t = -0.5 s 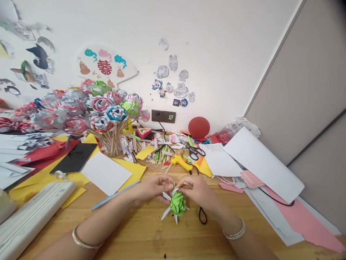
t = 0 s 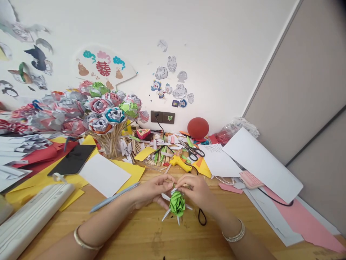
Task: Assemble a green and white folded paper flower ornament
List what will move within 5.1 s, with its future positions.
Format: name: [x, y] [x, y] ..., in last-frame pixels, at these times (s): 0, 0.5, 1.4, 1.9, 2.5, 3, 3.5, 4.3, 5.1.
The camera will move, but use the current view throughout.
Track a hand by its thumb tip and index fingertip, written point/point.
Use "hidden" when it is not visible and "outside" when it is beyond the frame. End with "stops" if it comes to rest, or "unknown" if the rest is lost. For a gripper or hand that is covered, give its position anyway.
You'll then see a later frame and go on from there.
green and white paper flower: [177, 203] [176, 202] [175, 201] [175, 196] [175, 195] [177, 192] [177, 185] [175, 190] [174, 192]
white sheet with handwriting: [219, 160] [219, 160] [219, 160] [219, 160] [220, 137] [159, 154] stops
left hand: [175, 186]/[175, 187] [176, 188]/[172, 189] [176, 185]/[173, 188] [175, 181]/[170, 186] [175, 182]/[169, 186] [175, 186]/[169, 190] [172, 175]/[168, 178] [172, 180]/[175, 183] [170, 180]/[172, 182]
right hand: [177, 188]/[174, 191] [176, 188]/[173, 190] [175, 194]/[171, 194] [186, 178]/[186, 171] [224, 151]/[217, 148] [182, 162]/[174, 163] [180, 172]/[175, 168] [176, 177]/[174, 174] [175, 179]/[173, 176]

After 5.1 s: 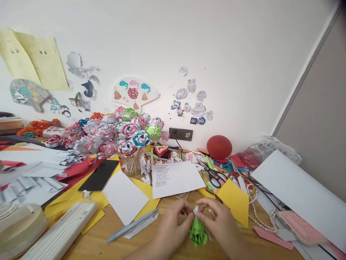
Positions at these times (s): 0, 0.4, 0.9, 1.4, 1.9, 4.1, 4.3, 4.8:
green and white paper flower: [198, 230] [198, 240] [201, 244] [201, 245] [203, 245] [189, 220] [196, 221] [194, 224]
left hand: [193, 213]/[196, 217] [201, 226]/[193, 221] [199, 232]/[192, 231] [194, 231]/[191, 233] [198, 228]/[196, 223] [186, 198]/[181, 209] [190, 203]/[183, 212] [193, 211]/[192, 208]
right hand: [198, 212]/[195, 206] [197, 220]/[197, 220] [199, 229]/[200, 226] [196, 227]/[200, 228] [198, 228]/[202, 232] [199, 217]/[197, 198] [200, 210]/[197, 205] [195, 211]/[195, 213]

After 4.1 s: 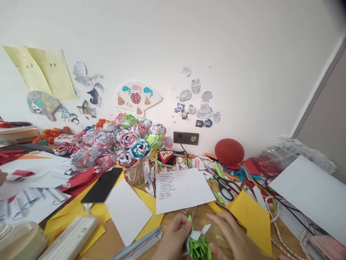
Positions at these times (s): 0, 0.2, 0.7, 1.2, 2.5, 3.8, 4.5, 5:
green and white paper flower: [199, 246] [206, 247] [205, 252] [203, 250] outside [199, 257] [201, 245] [201, 249]
thin wooden stick: hidden hidden hidden hidden [215, 242] hidden hidden [218, 231]
left hand: [195, 217]/[189, 228] [199, 225]/[191, 233] [203, 236]/[202, 230] [196, 236]/[196, 238] [199, 255]/[200, 258] [201, 232]/[195, 238] [197, 224]/[193, 232] [199, 234]/[202, 233]
right hand: [210, 241]/[207, 216] [211, 232]/[207, 224] [206, 233]/[205, 235] [202, 231]/[203, 236] [208, 253]/[206, 254] [204, 252]/[194, 247] [205, 229]/[203, 226] [206, 236]/[208, 237]

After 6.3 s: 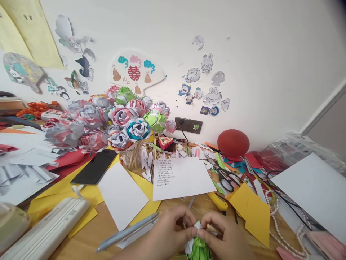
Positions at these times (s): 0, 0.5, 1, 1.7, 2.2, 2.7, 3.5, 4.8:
green and white paper flower: [199, 248] [198, 247] [199, 251] [198, 254] [200, 253] [199, 251] [196, 250] [197, 240]
thin wooden stick: [214, 229] [213, 230] [213, 231] [212, 232] [216, 245] [239, 223] [224, 240] hidden
left hand: [197, 232]/[195, 230] [195, 232]/[196, 231] [204, 235]/[196, 235] [193, 234]/[195, 244] [203, 236]/[199, 228] [205, 232]/[193, 232] [193, 229]/[192, 230] [200, 225]/[191, 223]
right hand: [198, 230]/[200, 232] [198, 229]/[201, 234] [196, 233]/[202, 236] [200, 233]/[205, 243] [204, 238]/[199, 246] [205, 244]/[200, 248] [202, 234]/[198, 239] unknown

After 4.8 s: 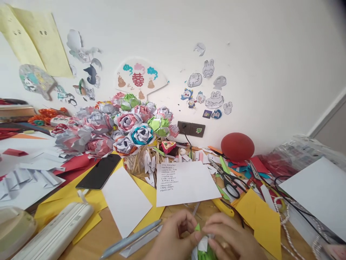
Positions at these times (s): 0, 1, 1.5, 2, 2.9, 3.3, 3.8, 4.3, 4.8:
green and white paper flower: [203, 250] [207, 251] [206, 251] [206, 252] [204, 253] [207, 257] stops
left hand: [206, 234]/[196, 231] [204, 238]/[206, 239] [202, 237]/[205, 236] [204, 254]/[199, 238] [201, 254]/[201, 241] [204, 251]/[201, 242] [211, 257]/[198, 244] [204, 251]/[195, 244] [208, 255]/[198, 247]

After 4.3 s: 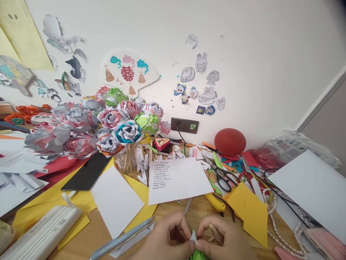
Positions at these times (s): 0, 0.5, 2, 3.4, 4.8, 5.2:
thin wooden stick: [214, 230] [214, 230] [217, 229] [218, 237] hidden hidden
left hand: [194, 247]/[186, 241] [198, 251]/[188, 244] [197, 240]/[190, 239] [198, 235]/[195, 230] [199, 235]/[189, 233] [201, 240]/[190, 234]
right hand: [194, 242]/[198, 240] [193, 243]/[200, 240] [193, 240]/[202, 240] [197, 243]/[202, 248] [197, 243]/[194, 244] [198, 245]/[194, 249]

